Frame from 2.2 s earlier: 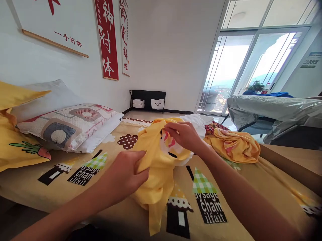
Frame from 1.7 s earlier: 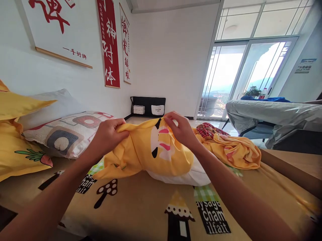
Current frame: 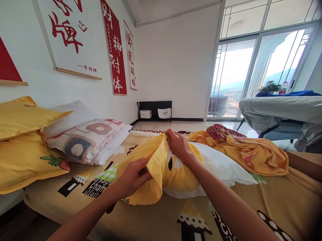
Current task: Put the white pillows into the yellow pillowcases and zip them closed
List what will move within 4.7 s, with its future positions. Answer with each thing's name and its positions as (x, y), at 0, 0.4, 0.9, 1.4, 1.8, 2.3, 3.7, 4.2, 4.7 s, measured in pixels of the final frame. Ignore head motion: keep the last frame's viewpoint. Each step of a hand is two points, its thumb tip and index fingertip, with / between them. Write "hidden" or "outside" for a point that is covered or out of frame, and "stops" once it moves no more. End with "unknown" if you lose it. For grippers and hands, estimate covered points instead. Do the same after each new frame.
yellow rabbit-print pillowcase: (158, 167) (157, 166) (158, 167) (162, 167) (162, 150) (161, 119) (157, 123) (147, 105) (148, 180)
white pillow: (214, 169) (214, 171) (214, 171) (214, 170) (203, 178) (201, 188) (202, 204) (219, 172) (237, 211)
left hand: (154, 173)/(147, 178) (136, 153)/(134, 159) (144, 160)/(145, 160) (162, 162)/(157, 152) (140, 132)/(141, 131) (135, 75)/(129, 76) (117, 82)/(109, 78) (101, 58)/(78, 56) (135, 131)/(132, 133)
right hand: (167, 133)/(166, 136) (171, 136)/(169, 139) (170, 137)/(171, 141) (168, 137)/(169, 140) (174, 124)/(175, 126) (185, 133)/(181, 131) (222, 201)/(235, 161) (241, 141)/(228, 125) (210, 142)/(204, 142)

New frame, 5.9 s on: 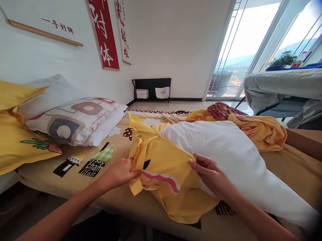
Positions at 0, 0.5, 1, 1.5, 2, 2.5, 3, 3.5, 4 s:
yellow rabbit-print pillowcase: (166, 171) (166, 169) (173, 160) (183, 155) (185, 159) (186, 165) (185, 164) (186, 162) (188, 160)
white pillow: (224, 157) (229, 156) (239, 156) (245, 161) (255, 166) (254, 167) (242, 168) (248, 164) (252, 165)
left hand: (143, 170)/(135, 168) (130, 153)/(132, 160) (140, 159)/(142, 152) (142, 124)/(143, 127) (156, 125)/(158, 127) (174, 144)/(172, 133) (170, 140)/(169, 140) (169, 139)/(168, 142) (176, 146)/(175, 151)
right hand: (189, 161)/(189, 167) (191, 184)/(193, 179) (199, 147)/(191, 144) (201, 138)/(202, 140) (197, 135)/(192, 127) (175, 129)/(175, 134) (181, 131)/(180, 130) (187, 128)/(182, 127) (190, 125)/(187, 122)

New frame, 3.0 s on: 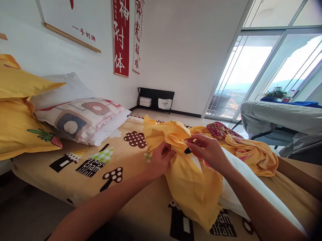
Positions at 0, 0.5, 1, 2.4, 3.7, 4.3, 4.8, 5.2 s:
yellow rabbit-print pillowcase: (187, 174) (188, 173) (191, 171) (182, 172) (185, 176) (186, 171) (183, 175) (182, 179)
white pillow: (239, 184) (244, 181) (248, 182) (243, 181) (242, 180) (244, 184) stops
left hand: (175, 150)/(173, 150) (175, 149)/(173, 152) (181, 156)/(179, 160) (176, 162)/(171, 166) (176, 165)/(179, 161) (175, 160)/(171, 164) (176, 159)/(171, 164) (171, 148)/(170, 147)
right hand: (187, 143)/(185, 142) (191, 142)/(186, 139) (194, 139)/(191, 136) (188, 165)/(197, 173) (179, 150)/(178, 149) (185, 142)/(185, 142) (186, 145)/(185, 143) (184, 148)/(184, 152)

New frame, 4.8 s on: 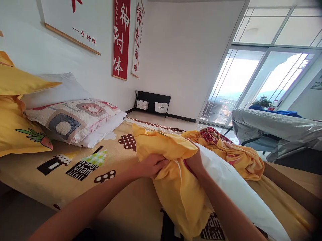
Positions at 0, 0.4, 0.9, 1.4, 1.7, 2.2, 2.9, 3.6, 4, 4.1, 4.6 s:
yellow rabbit-print pillowcase: (175, 177) (173, 181) (170, 182) (166, 182) (165, 182) (170, 183) (172, 183) (173, 182) (171, 186) (171, 186) (159, 176)
white pillow: (229, 184) (228, 186) (226, 184) (223, 181) (222, 178) (224, 183) (225, 184) (228, 184) (225, 184) (224, 183) (218, 183)
left hand: (168, 162)/(164, 167) (164, 151)/(163, 150) (158, 145)/(159, 145) (157, 144)/(158, 145) (160, 148)/(161, 150) (162, 152)/(160, 151) (160, 152)/(157, 154) (157, 164)/(148, 167) (159, 154)/(162, 151) (160, 153)/(160, 153) (150, 140)/(148, 142)
right hand: (178, 148)/(177, 146) (176, 151)/(176, 155) (174, 160)/(177, 162) (167, 185)/(177, 195) (172, 181)/(176, 189) (166, 165)/(165, 160) (170, 155)/(171, 153) (179, 150)/(177, 147) (172, 153)/(170, 152) (171, 153)/(168, 152) (158, 180)/(164, 177)

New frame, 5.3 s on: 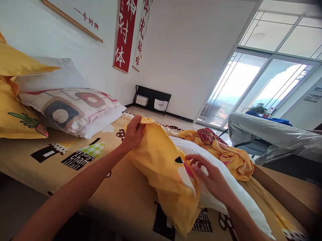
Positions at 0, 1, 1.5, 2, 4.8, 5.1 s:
yellow rabbit-print pillowcase: (165, 171) (162, 170) (161, 167) (159, 167) (148, 157) (148, 151)
white pillow: (216, 174) (210, 173) (209, 170) (208, 165) (190, 158) (191, 156)
left hand: (145, 120)/(143, 127) (140, 126)/(139, 125) (139, 113)/(135, 117) (122, 97)/(120, 111) (110, 102)/(111, 111) unknown
right hand: (191, 164)/(184, 161) (186, 165)/(185, 169) (188, 166)/(187, 172) (194, 169)/(196, 174) (154, 182)/(156, 179) (183, 170)/(181, 172)

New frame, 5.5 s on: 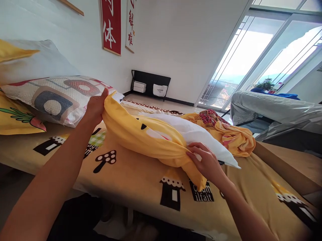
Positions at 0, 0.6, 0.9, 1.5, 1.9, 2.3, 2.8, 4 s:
yellow rabbit-print pillowcase: (151, 139) (145, 174) (145, 171) (146, 167) (151, 164) (144, 177) (153, 167) (142, 160)
white pillow: (194, 137) (186, 142) (187, 145) (188, 142) (195, 135) (193, 148) (209, 150) (204, 160)
left hand: (107, 89)/(106, 102) (123, 164)/(104, 162) (135, 162)/(128, 162) (169, 156)/(167, 157) (160, 150)/(155, 153) (170, 183)/(153, 175) (191, 154)/(189, 156) (190, 178)/(180, 172)
right hand: (189, 151)/(189, 153) (181, 179)/(184, 176) (180, 176)/(189, 186) (184, 175)/(182, 174) (186, 165)/(194, 174) (194, 184)/(194, 189) (198, 180)/(202, 187) (180, 126)/(183, 130)

